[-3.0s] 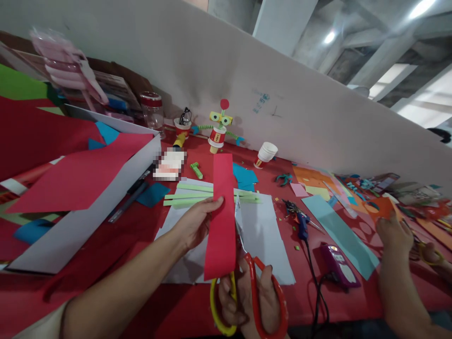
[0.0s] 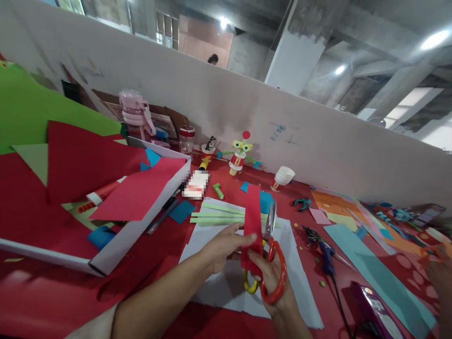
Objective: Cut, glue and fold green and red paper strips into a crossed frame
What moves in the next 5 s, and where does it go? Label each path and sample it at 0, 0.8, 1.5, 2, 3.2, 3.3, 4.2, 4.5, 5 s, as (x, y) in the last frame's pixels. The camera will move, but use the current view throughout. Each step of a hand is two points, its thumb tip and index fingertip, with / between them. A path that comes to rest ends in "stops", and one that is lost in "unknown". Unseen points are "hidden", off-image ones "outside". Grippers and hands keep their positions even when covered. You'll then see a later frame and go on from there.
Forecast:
scissors with red and yellow handles: (268, 247) (261, 318) (257, 311) (255, 299) (258, 285) (255, 286) (287, 261) (299, 252) (275, 204)
long red paper strip: (253, 226) (236, 213) (239, 213) (242, 220) (249, 235) (246, 236) (240, 234) (236, 242) (247, 254)
left hand: (257, 232)/(255, 230) (242, 220)/(235, 214) (244, 223)/(240, 216) (251, 230)/(246, 223) (254, 231)/(252, 229) (246, 229)/(248, 227) (246, 227)/(244, 223) (246, 236)/(249, 233) (226, 244)/(243, 246)
right hand: (251, 246)/(253, 233) (383, 263)/(363, 256) (371, 257)/(344, 265) (404, 262)/(410, 288) (413, 237)/(444, 255) (411, 238)/(446, 261) unknown

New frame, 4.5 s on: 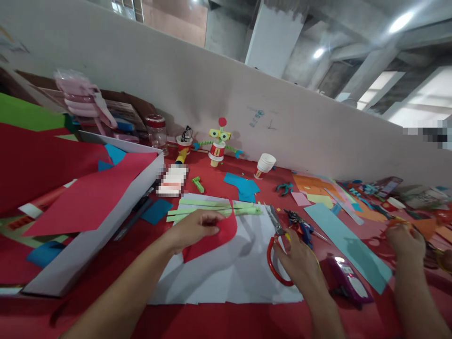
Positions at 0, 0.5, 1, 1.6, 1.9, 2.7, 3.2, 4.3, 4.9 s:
scissors with red and yellow handles: (281, 235) (258, 192) (244, 183) stops
long red paper strip: (214, 237) (229, 245) (233, 242) (234, 224) (229, 235) (228, 235) (220, 259) stops
left hand: (224, 229)/(228, 226) (207, 239)/(225, 238) (211, 237)/(225, 235) (220, 233)/(220, 237) (219, 243)/(217, 243) (201, 219)/(204, 208) (201, 207)/(207, 201) (218, 274)/(223, 276) (203, 261)/(196, 266)
right hand: (276, 240)/(280, 228) (257, 198)/(253, 190) (247, 185)/(243, 183) (253, 230)/(247, 228) (244, 242)/(239, 244) (245, 241)/(236, 240) (238, 269)/(227, 264) (239, 269)/(231, 270) (249, 263)/(254, 269)

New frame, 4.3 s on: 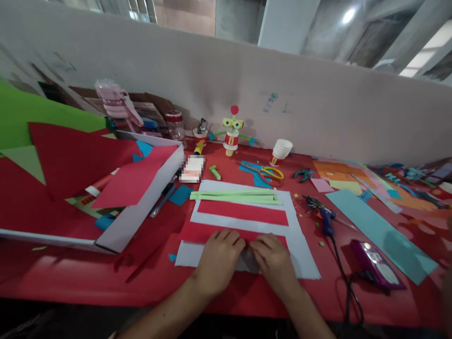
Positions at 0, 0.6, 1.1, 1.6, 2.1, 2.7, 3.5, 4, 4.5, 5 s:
long red paper strip: (239, 235) (240, 235) (235, 236) (236, 235) (235, 235) (235, 235) (234, 236) (234, 238) (233, 237) (235, 248)
left hand: (235, 248)/(240, 250) (221, 236)/(216, 240) (201, 232)/(194, 238) (201, 244)/(218, 236) (226, 269)/(229, 240) (223, 267)/(222, 238) (222, 266)/(223, 238) (226, 253)/(228, 244) (245, 276)/(241, 274) (229, 254)/(233, 260)
right hand: (254, 245)/(247, 245) (264, 241)/(269, 247) (279, 244)/(280, 246) (273, 255)/(264, 246) (243, 269)/(244, 240) (255, 269)/(256, 243) (280, 265)/(282, 242) (267, 238)/(265, 232) (266, 257)/(265, 256) unknown

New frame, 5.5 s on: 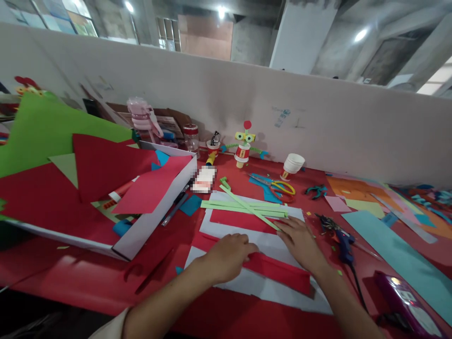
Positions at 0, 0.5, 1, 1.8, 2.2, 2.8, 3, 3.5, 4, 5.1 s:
long red paper strip: (254, 262) (251, 256) (241, 261) (249, 258) (247, 256) (245, 256) (243, 258) (240, 252) (243, 256) (242, 255)
light green paper strip: (253, 210) (247, 202) (246, 208) hidden hidden hidden hidden hidden hidden hidden
left hand: (244, 257)/(258, 255) (250, 257)/(258, 248) (245, 276)/(248, 274) (251, 259)/(245, 263) (251, 257)/(242, 262) (239, 259)/(271, 258) (240, 260)/(272, 260) (256, 269)/(264, 265) (234, 257)/(232, 258) (210, 248)/(204, 254)
right hand: (280, 230)/(273, 221) (276, 220)/(269, 211) (267, 276)/(258, 261) (277, 265)/(278, 268) (289, 267)/(283, 266) (293, 270)/(287, 269) (295, 272)/(285, 271) (266, 289)/(272, 251) (254, 289)/(256, 254) (251, 290)/(248, 258)

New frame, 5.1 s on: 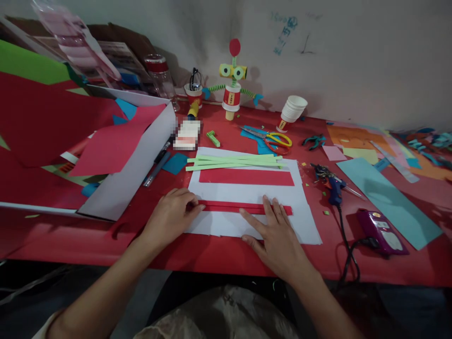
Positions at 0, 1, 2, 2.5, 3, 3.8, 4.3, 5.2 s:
long red paper strip: (236, 207) (236, 206) (237, 207) (238, 210) (238, 209) (234, 145) (196, 157) (204, 150)
left hand: (201, 204)/(196, 210) (220, 237)/(218, 211) (236, 239)/(235, 208) (229, 233)/(223, 202) (220, 229)/(210, 201) (263, 174)/(259, 180) (254, 163)/(249, 170) (255, 163)/(251, 162)
right hand: (245, 235)/(242, 209) (245, 234)/(238, 210) (246, 234)/(239, 209) (271, 226)/(276, 203) (284, 217)/(280, 207) (276, 161)/(275, 164) (268, 168)/(267, 161) (267, 168)/(269, 169)

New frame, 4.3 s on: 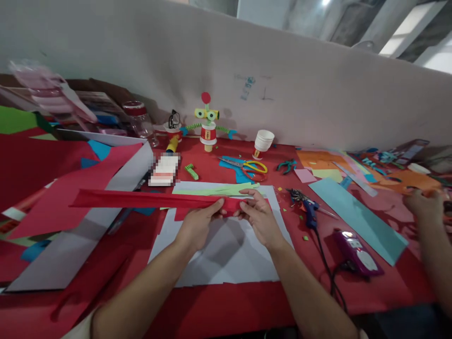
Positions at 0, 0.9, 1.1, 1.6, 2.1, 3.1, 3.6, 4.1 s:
long red paper strip: (166, 200) (174, 192) (176, 192) (171, 196) (183, 190) (193, 186) (198, 189) (200, 193)
left hand: (226, 199)/(223, 205) (226, 200)/(223, 199) (225, 198)/(222, 198) (223, 196)/(220, 198) (224, 197)/(220, 200) (218, 195)/(216, 197) (185, 180)/(186, 177) (162, 172)/(165, 171)
right hand: (240, 202)/(240, 194) (239, 203)/(242, 202) (238, 205)/(243, 204) (238, 206)/(239, 201) (233, 209)/(226, 211) (232, 210)/(233, 219) (237, 210)/(231, 211) (241, 211)/(231, 202)

